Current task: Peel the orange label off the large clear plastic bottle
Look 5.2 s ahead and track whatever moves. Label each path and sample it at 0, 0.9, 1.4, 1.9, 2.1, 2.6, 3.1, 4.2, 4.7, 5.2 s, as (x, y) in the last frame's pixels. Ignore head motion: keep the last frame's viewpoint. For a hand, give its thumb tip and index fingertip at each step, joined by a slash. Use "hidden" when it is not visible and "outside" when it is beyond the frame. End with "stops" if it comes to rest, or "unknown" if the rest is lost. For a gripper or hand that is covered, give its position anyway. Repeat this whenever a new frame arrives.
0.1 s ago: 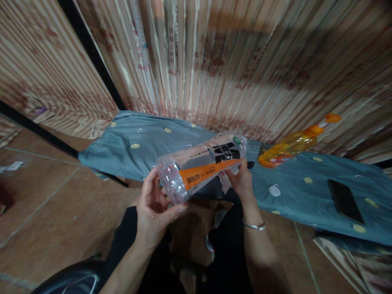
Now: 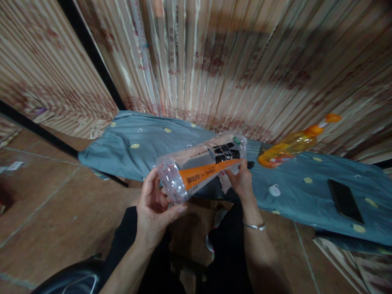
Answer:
left hand: (187, 207)/(164, 171) (188, 206)/(164, 168) (187, 206)/(163, 168) (187, 204)/(165, 169) (186, 206)/(162, 169) (187, 207)/(166, 169) (185, 203)/(162, 167) (184, 196)/(166, 164) (183, 195)/(164, 164) (180, 192)/(162, 162)
right hand: (225, 167)/(234, 160) (224, 167)/(234, 161) (224, 167)/(233, 161) (224, 167)/(233, 161) (225, 167)/(234, 161) (225, 167)/(234, 161) (225, 166)/(233, 159) (224, 165)/(233, 158) (224, 161)/(246, 145) (227, 155)/(251, 135)

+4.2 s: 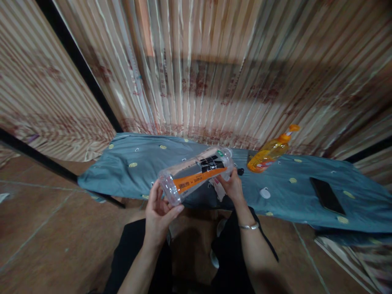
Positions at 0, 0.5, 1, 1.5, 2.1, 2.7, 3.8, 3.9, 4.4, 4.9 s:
large clear plastic bottle with orange label: (196, 174) (196, 175) (195, 173) (195, 171) (190, 167) (194, 165) (193, 170) (193, 171) stops
left hand: (183, 205)/(165, 179) (182, 205)/(164, 179) (179, 202)/(162, 177) (180, 201)/(163, 175) (175, 196)/(159, 170) (179, 191)/(166, 163) (183, 196)/(167, 167) (184, 196)/(168, 167) (185, 199)/(167, 168) (186, 199)/(166, 167)
right hand: (218, 174)/(225, 167) (217, 171)/(234, 155) (218, 165)/(236, 147) (226, 164)/(235, 145) (223, 160)/(222, 143) (227, 158)/(228, 143) (218, 171)/(233, 152) (217, 170)/(231, 154) (221, 170)/(227, 159) (220, 170)/(227, 159)

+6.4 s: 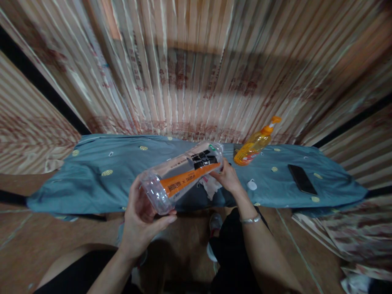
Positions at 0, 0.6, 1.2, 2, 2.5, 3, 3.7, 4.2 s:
left hand: (175, 214)/(148, 176) (174, 206)/(148, 168) (175, 208)/(147, 169) (174, 207)/(147, 172) (174, 208)/(146, 172) (175, 208)/(144, 171) stops
right hand: (208, 170)/(214, 161) (208, 170)/(215, 162) (209, 170)/(215, 162) (209, 169)/(216, 163) (208, 169)/(216, 163) (210, 170)/(216, 162) (209, 170)/(226, 148) (211, 165)/(224, 147)

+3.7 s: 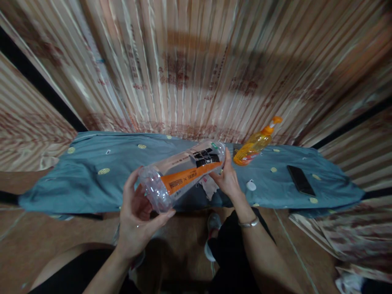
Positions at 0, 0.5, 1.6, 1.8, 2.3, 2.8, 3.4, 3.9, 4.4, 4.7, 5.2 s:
left hand: (174, 210)/(142, 171) (176, 209)/(144, 169) (176, 209)/(144, 170) (177, 209)/(144, 169) (176, 209)/(143, 170) (176, 210)/(144, 172) (175, 210)/(145, 172) (171, 214)/(147, 171) (154, 196)/(148, 171) (177, 216)/(145, 167) (175, 206)/(145, 170)
right hand: (208, 170)/(226, 148) (211, 165)/(224, 147) (209, 163)/(215, 151) stops

